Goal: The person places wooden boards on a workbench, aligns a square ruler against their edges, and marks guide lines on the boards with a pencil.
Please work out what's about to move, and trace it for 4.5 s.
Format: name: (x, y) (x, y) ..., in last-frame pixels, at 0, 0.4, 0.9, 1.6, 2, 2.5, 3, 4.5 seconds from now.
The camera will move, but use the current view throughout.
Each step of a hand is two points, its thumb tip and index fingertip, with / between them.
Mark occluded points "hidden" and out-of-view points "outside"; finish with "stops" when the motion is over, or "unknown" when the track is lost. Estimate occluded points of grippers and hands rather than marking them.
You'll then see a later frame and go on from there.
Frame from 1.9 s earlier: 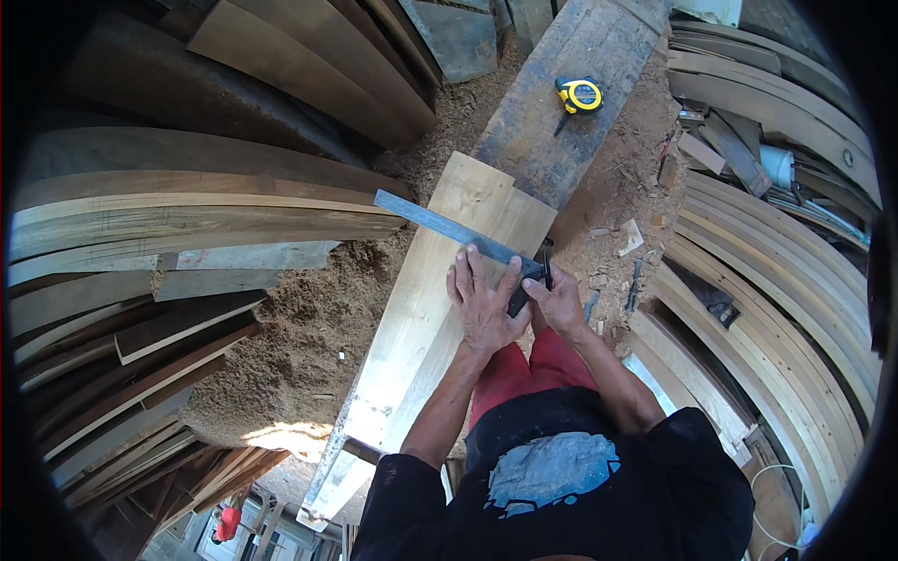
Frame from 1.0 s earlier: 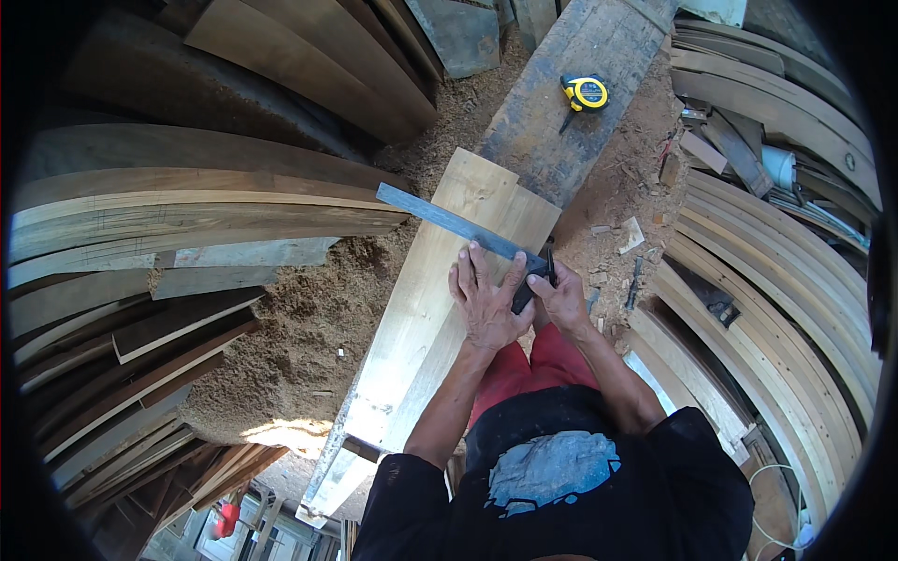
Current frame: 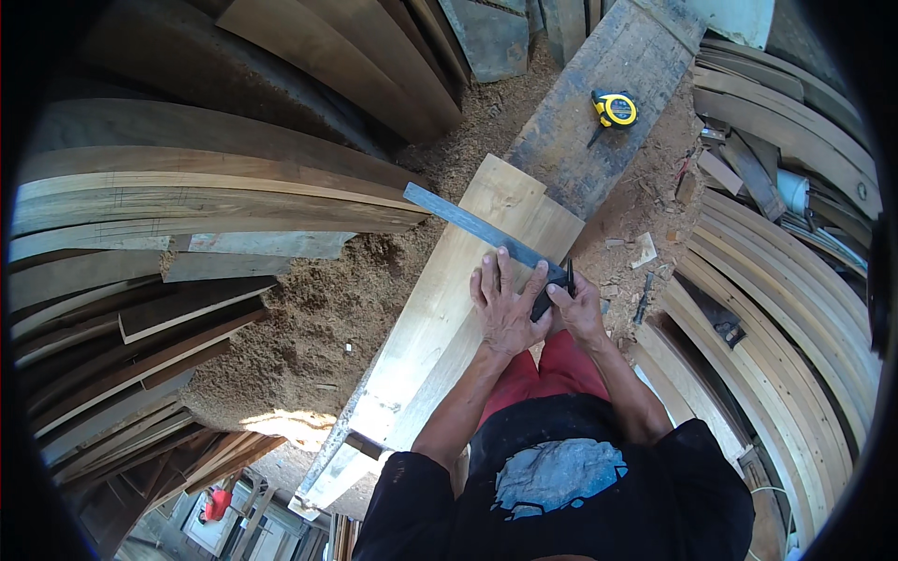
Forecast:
metal try square with black handle: (495, 237) (494, 237) (494, 237) (482, 227) (493, 237) (493, 239) (559, 188) (444, 233)
black pencil: (571, 278) (568, 278) (615, 257) (499, 219) (568, 254) (601, 275) (635, 243) (534, 267)
left hand: (548, 307)/(544, 263) (547, 308)/(543, 263) (548, 307)/(546, 263) (551, 311)/(541, 269) (550, 307)/(545, 266) (548, 308)/(543, 265) (506, 346)/(484, 305) (504, 318)/(475, 264)
right hand: (547, 285)/(549, 282) (546, 284)/(548, 282) (597, 256)/(591, 252) (494, 227)/(488, 210) (559, 256)/(554, 248) (588, 276)/(587, 269) (618, 241)/(603, 246) (522, 277)/(524, 277)

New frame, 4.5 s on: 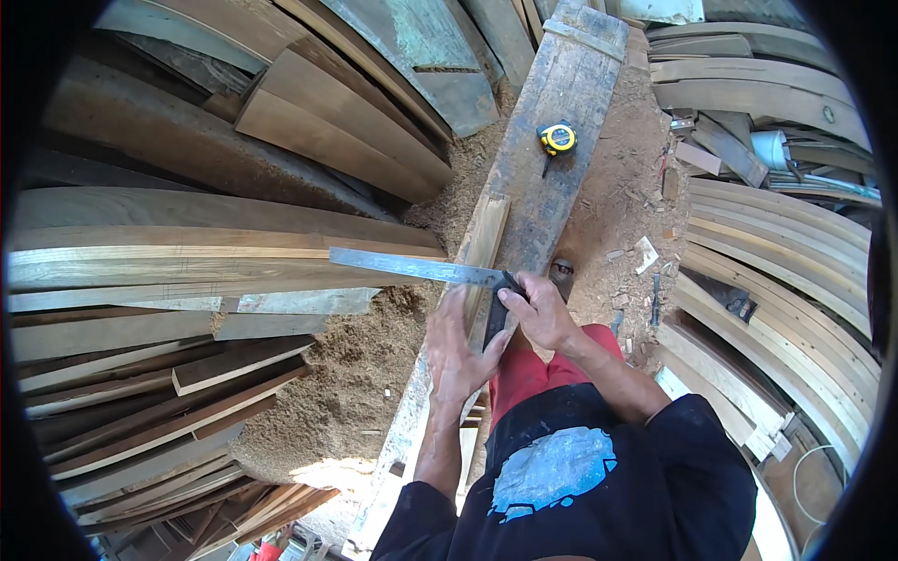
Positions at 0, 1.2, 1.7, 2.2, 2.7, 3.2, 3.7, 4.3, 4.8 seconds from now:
metal try square with black handle: (438, 271) (434, 253) (432, 253) (433, 252) (435, 260) (545, 158) (571, 120) (632, 140) (561, 79)
black pencil: (514, 285) (544, 258) (539, 253) (542, 254) (522, 279) (633, 208) (646, 185) (638, 172) (597, 177)
wide pale wooden board: (460, 323) (462, 318) (464, 324) (463, 323) (464, 321) (484, 328) (489, 330) (509, 336) (506, 330)
left hand: (496, 329)/(460, 289) (497, 311)/(489, 270) (500, 313)/(492, 270) (500, 314)/(492, 271) (495, 325)/(468, 283) (507, 370)/(489, 327) (511, 371)/(492, 326) (549, 348)/(550, 317) (547, 342)/(548, 314)
right hand: (503, 294)/(508, 294) (527, 262)/(526, 261) (519, 254)/(512, 247) (528, 257)/(532, 256) (508, 282)/(501, 285) (613, 209)/(605, 224) (628, 184)/(614, 186) (612, 165)/(632, 170) (551, 121)/(564, 104)

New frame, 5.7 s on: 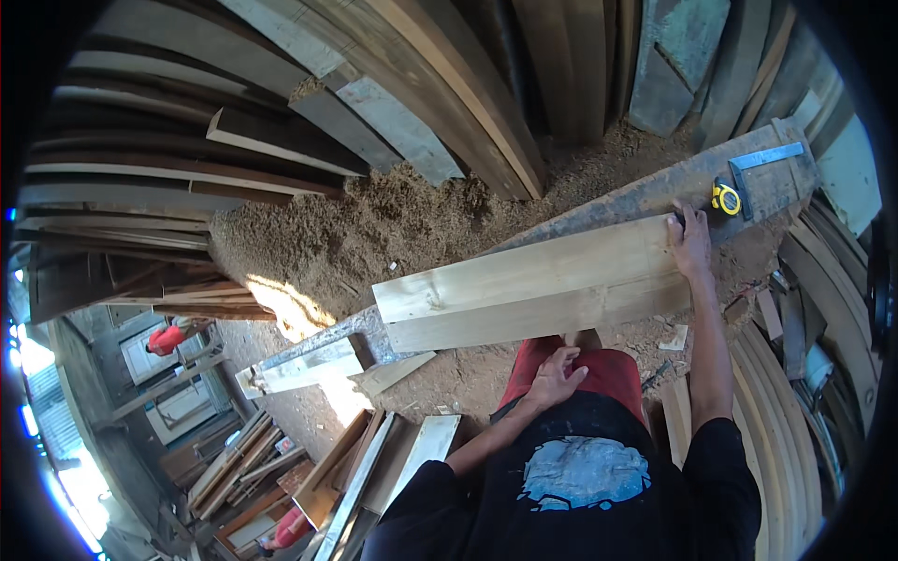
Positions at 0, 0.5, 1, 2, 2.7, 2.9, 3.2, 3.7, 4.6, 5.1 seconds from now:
black pencil: (679, 215) (705, 268) (666, 301) (572, 367) (566, 361) (568, 360) (573, 357) (573, 356) (570, 357) (566, 362)
wide pale wooden board: (540, 288) (535, 286) (538, 266) (454, 320) (462, 299) (466, 297) (470, 297) (471, 295) (475, 298) (466, 296)
left hand: (586, 372)/(581, 347) (526, 322)/(538, 320) (542, 326)/(550, 318) (445, 346)/(437, 320) (515, 383)/(489, 370) (513, 386)/(487, 372) (510, 380)/(487, 367) (521, 395)/(497, 380) (517, 381)/(487, 370) (486, 374)/(489, 363)
right hand: (671, 219)/(677, 203) (693, 266)/(704, 259) (620, 340)/(631, 331) (552, 385)/(569, 359) (550, 382)/(579, 364) (551, 383)/(573, 366) (556, 383)/(570, 355) stops

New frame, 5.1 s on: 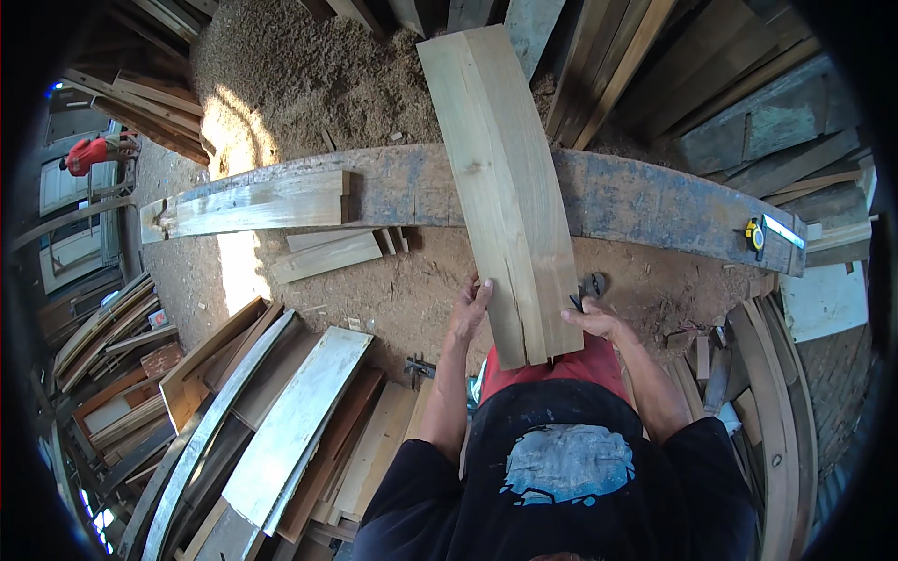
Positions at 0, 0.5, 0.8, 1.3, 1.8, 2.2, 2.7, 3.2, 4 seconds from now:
black pencil: (577, 303) (533, 319) (511, 313) (682, 163) (681, 152) (671, 119) stops
wide pale wooden board: (505, 189) (492, 182) (519, 173) (544, 192) (540, 172) (506, 156) (499, 151) stops
left hand: (494, 281)/(489, 273) (478, 275)/(463, 261) (468, 273)/(439, 242) (447, 258)/(433, 234) (545, 215)/(533, 180) (584, 286)/(573, 235) (446, 204)/(405, 165) (424, 192)/(381, 159) (430, 191)/(381, 167)
right hand: (561, 314)/(570, 305) (520, 327)/(538, 330) (501, 320)/(514, 319) (673, 174)/(691, 131) (675, 168)/(684, 146) (673, 147)/(675, 115) stops

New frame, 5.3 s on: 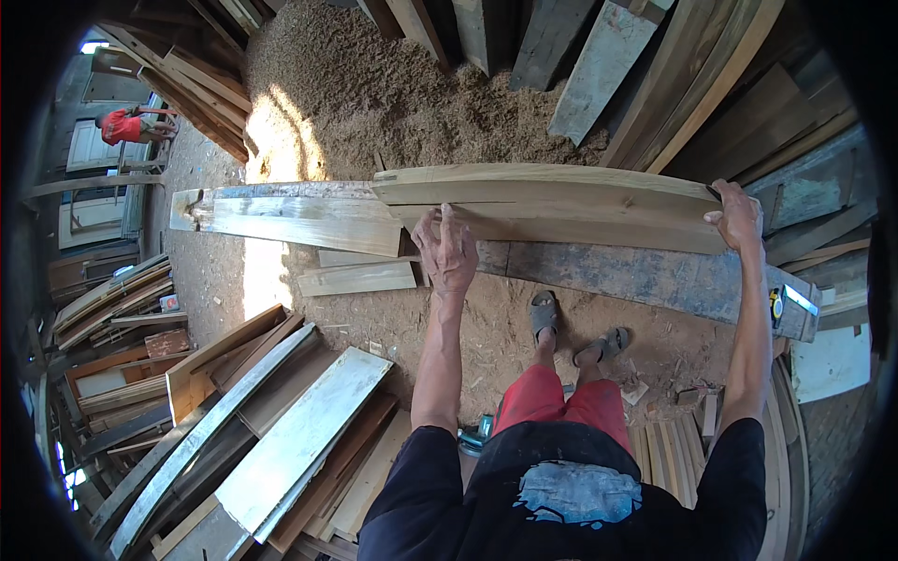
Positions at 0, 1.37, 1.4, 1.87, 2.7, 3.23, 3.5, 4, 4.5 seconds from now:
metal try square with black handle: (797, 297) (797, 297) (797, 297) (797, 297) (797, 297) (797, 297) (797, 297) (799, 305) (787, 321)
black pencil: (714, 194) (712, 237) (712, 241) (698, 248) (680, 355) (748, 338) (770, 330) hidden hidden
wide pale wooden board: (554, 205) (568, 225) (569, 226) (578, 240) (595, 253) (602, 253) (606, 262) stops
left hand: (463, 228)/(442, 202) (503, 240)/(460, 211) (504, 233)/(462, 204) (457, 180)/(418, 166) (570, 225)/(564, 174) (629, 243)/(627, 197) (692, 280)/(690, 240) (685, 278)/(693, 246) (685, 286)/(689, 252)
right hand: (711, 220)/(715, 186) (711, 269)/(716, 229) (709, 272)/(714, 233) (695, 276)/(702, 245) (673, 340)/(669, 348) (752, 330)/(749, 332) (766, 326)/(771, 326) (764, 330)/(770, 330) (739, 360)/(734, 364)

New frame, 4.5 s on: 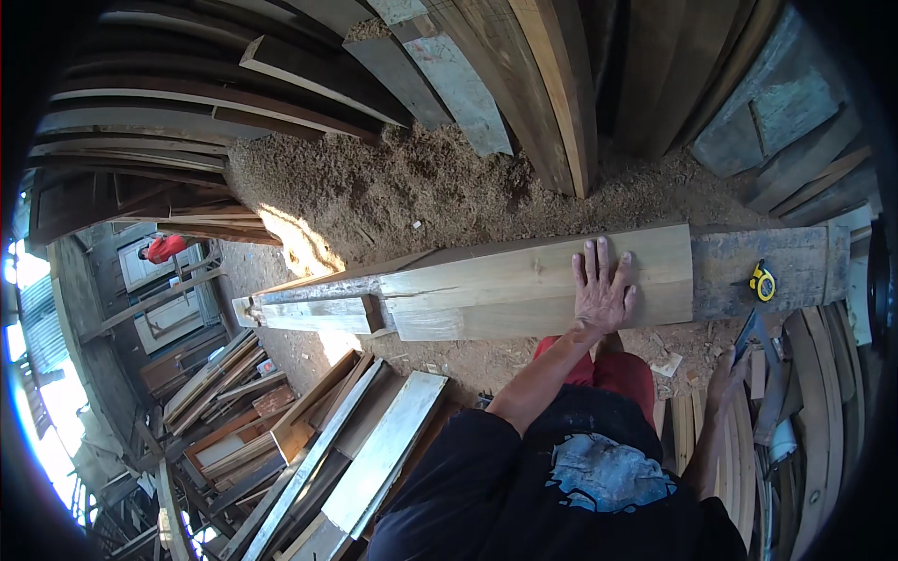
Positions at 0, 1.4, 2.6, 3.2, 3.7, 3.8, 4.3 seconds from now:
metal try square with black handle: (758, 325) (650, 239) (669, 224) (672, 226) (675, 235) stops
black pencil: hidden (670, 314) (660, 282) (661, 281) (677, 288) (696, 292) (685, 281)
left hand: (630, 289)/(626, 251) (599, 241)/(610, 214) (624, 291)/(658, 260) stops
right hand: (734, 346)/(735, 347) (656, 311)/(661, 312) (653, 287)/(665, 269) (655, 285)/(665, 268) (669, 281)/(676, 270) (688, 278)/(695, 269) (677, 269)/(678, 256)

